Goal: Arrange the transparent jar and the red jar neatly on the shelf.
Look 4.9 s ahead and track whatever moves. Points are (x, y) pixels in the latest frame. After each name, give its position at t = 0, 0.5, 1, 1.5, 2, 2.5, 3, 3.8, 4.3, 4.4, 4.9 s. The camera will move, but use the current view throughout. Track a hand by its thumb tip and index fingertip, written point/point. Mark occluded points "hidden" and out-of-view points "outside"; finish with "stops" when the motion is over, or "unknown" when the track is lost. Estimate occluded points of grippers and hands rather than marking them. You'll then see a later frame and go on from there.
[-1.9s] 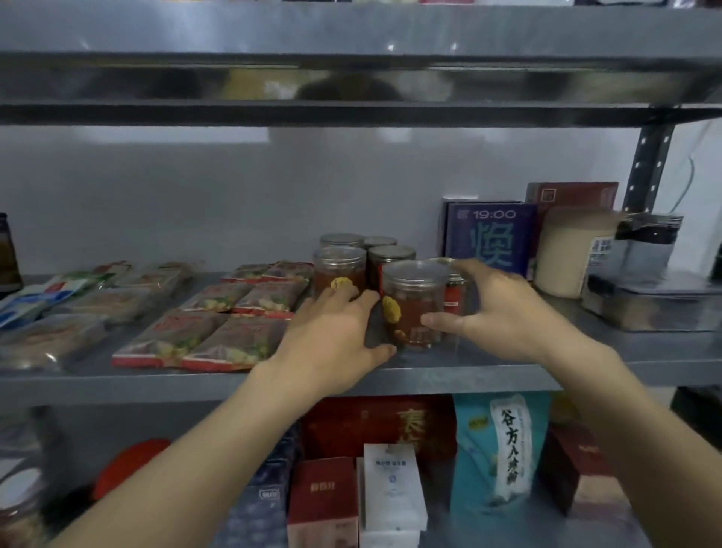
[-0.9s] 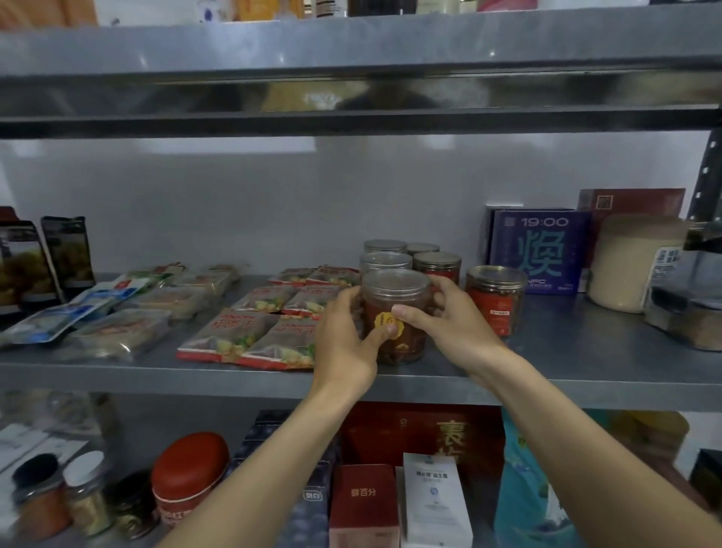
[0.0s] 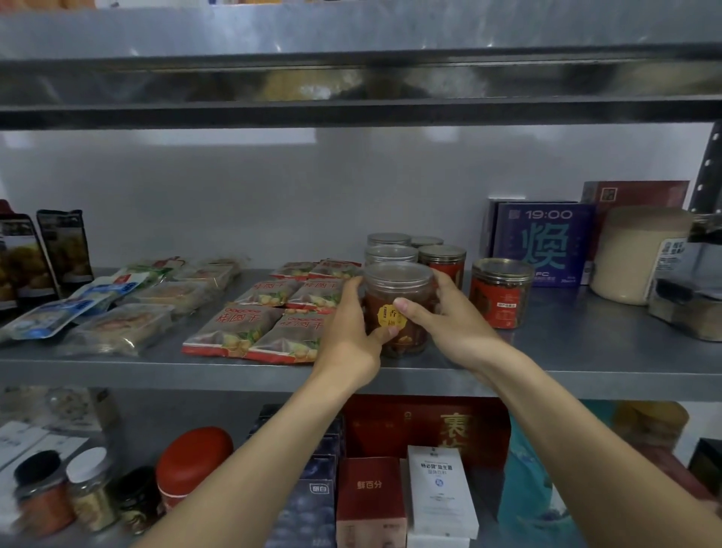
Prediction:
red jar with gold emblem: (501, 294) (501, 294) (501, 294) (501, 294) (501, 294) (497, 296) (500, 302) (499, 308) stops
left hand: (399, 323)/(372, 271) (344, 215)/(349, 251) (365, 228)/(402, 261) (464, 267)/(443, 241) (514, 297)/(497, 256) (495, 332)/(480, 280) (500, 322)/(476, 281) (505, 327)/(482, 276) (501, 328)/(484, 276) (500, 328)/(484, 275) (498, 333)/(478, 270)
right hand: (393, 298)/(413, 264) (440, 230)/(423, 252) (421, 238)/(386, 260) (488, 278)/(501, 253) (523, 285)/(536, 251) (500, 285)/(521, 251) (509, 267)/(509, 264) (509, 269)/(510, 273) (510, 270)/(515, 275) (509, 270)/(515, 275) (513, 265)/(513, 269)

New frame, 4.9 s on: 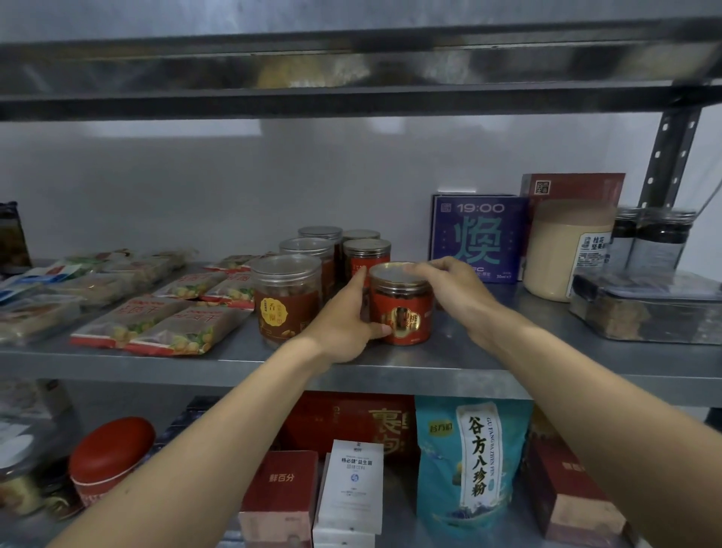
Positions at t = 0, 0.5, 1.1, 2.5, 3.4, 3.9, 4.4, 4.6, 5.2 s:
red jar with gold emblem: (367, 258) (367, 258) (367, 270) (390, 268) (390, 266) (394, 257) stops
left hand: (390, 329)/(380, 264) (365, 242)/(375, 217) (366, 252)/(366, 242) (390, 253)/(398, 246) (391, 255)/(401, 251) (377, 233)/(380, 224) (364, 230)/(365, 223) (357, 238)/(367, 231) (374, 240)/(385, 230)
right hand: (407, 259)/(419, 263) (392, 230)/(403, 230) (368, 250)/(377, 242) (386, 248)/(402, 243) (388, 251)/(397, 254) (391, 229)/(408, 232) (371, 224)/(387, 233) (372, 229)/(384, 234) (381, 238)/(392, 241)

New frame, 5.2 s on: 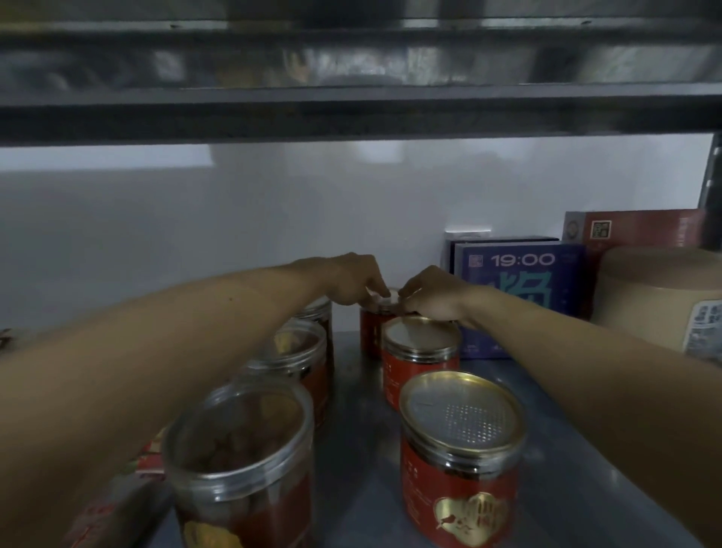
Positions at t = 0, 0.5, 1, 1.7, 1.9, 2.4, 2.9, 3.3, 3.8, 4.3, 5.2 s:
red jar with gold emblem: (380, 323) (392, 319) (402, 311) (404, 305) stops
left hand: (377, 307)/(388, 289) (392, 307)/(398, 290) (402, 306)/(404, 293) (403, 280)/(402, 262) (418, 253)/(408, 237) (455, 318)/(396, 290) (424, 374)/(445, 384) (421, 375)/(447, 386) (418, 377)/(440, 383) (397, 346)/(453, 367) (403, 346)/(459, 365)
right hand: (389, 307)/(401, 308) (400, 295)/(409, 295) (414, 295)/(420, 293) (407, 287)/(421, 270) (424, 286)/(434, 264) (462, 317)/(476, 306) (474, 358)/(443, 385) (485, 355)/(447, 382) (476, 375)/(439, 389) (494, 334)/(439, 368) (504, 343)/(462, 374)

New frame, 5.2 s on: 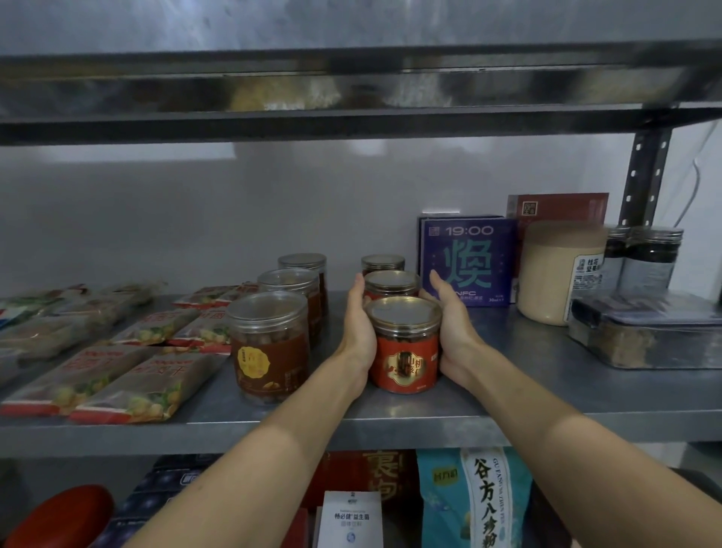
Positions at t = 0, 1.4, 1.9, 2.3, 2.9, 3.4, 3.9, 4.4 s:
transparent jar with brown and yellow label: (270, 346) (270, 346) (270, 346) (270, 344) (278, 347) (285, 347) (290, 345) (291, 347)
left hand: (364, 274)/(405, 292) (374, 333)/(347, 302) (259, 450)/(250, 387) (276, 376)/(246, 332) (235, 340)/(229, 313) (244, 286)/(287, 300) (257, 285)/(293, 296) (261, 285)/(298, 300)
right hand: (428, 273)/(400, 291) (420, 334)/(440, 309) (289, 441)/(358, 375) (268, 365)/(331, 324) (282, 315)/(318, 310) (310, 265)/(285, 284) (307, 266)/(280, 286) (305, 265)/(294, 283)

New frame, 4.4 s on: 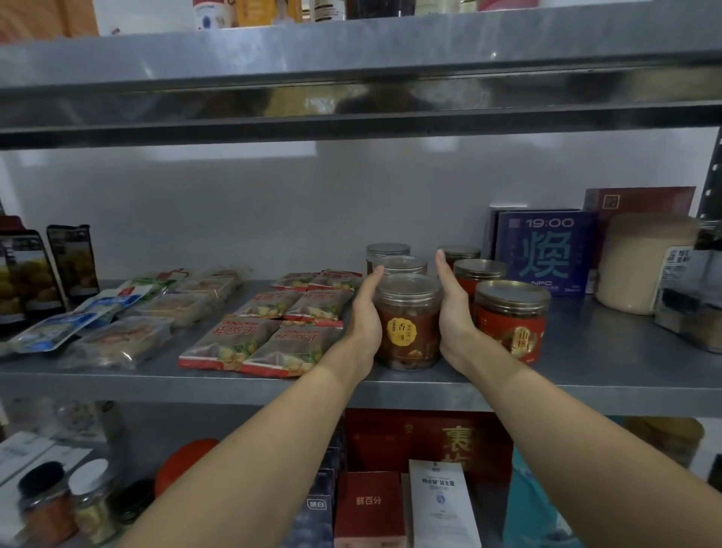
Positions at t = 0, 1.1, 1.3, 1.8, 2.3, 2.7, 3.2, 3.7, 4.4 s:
left hand: (385, 267)/(408, 282) (372, 258)/(374, 230) (360, 265)/(372, 242) (357, 266)/(376, 247) (339, 250)/(343, 226) (269, 285)/(272, 268) (256, 320)/(271, 294) (256, 324)/(272, 313) (291, 284)/(298, 277)
right hand: (430, 249)/(403, 267) (397, 244)/(399, 231) (398, 250)/(399, 247) (401, 254)/(406, 256) (367, 234)/(379, 212) (277, 278)/(306, 266) (268, 316)/(292, 300) (264, 325)/(293, 307) (299, 281)/(314, 274)

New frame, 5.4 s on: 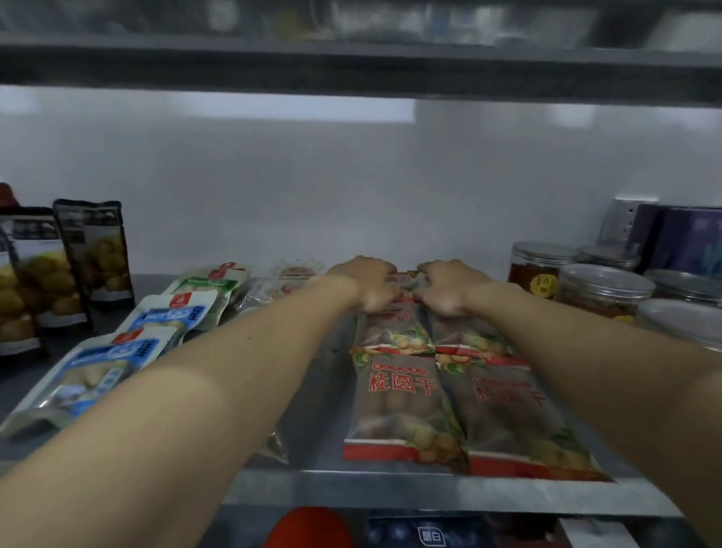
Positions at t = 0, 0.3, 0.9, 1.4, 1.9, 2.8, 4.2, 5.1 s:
blue and white snack packet: (88, 379) (88, 379) (88, 379) (88, 379) (88, 379) (88, 379) (88, 379) (124, 368)
left hand: (403, 287)/(392, 286) (358, 297)/(356, 267) (161, 453)/(201, 402) (191, 369)/(217, 339) (247, 361)/(260, 336) (271, 296)/(276, 305) (117, 316)/(131, 262) (83, 334)/(115, 311)
right hand: (414, 287)/(419, 275) (382, 300)/(398, 271) (173, 456)/(212, 370) (208, 406)/(249, 359) (237, 362)/(269, 349) (283, 301)/(302, 312) (95, 318)/(155, 264) (111, 350)/(135, 341)

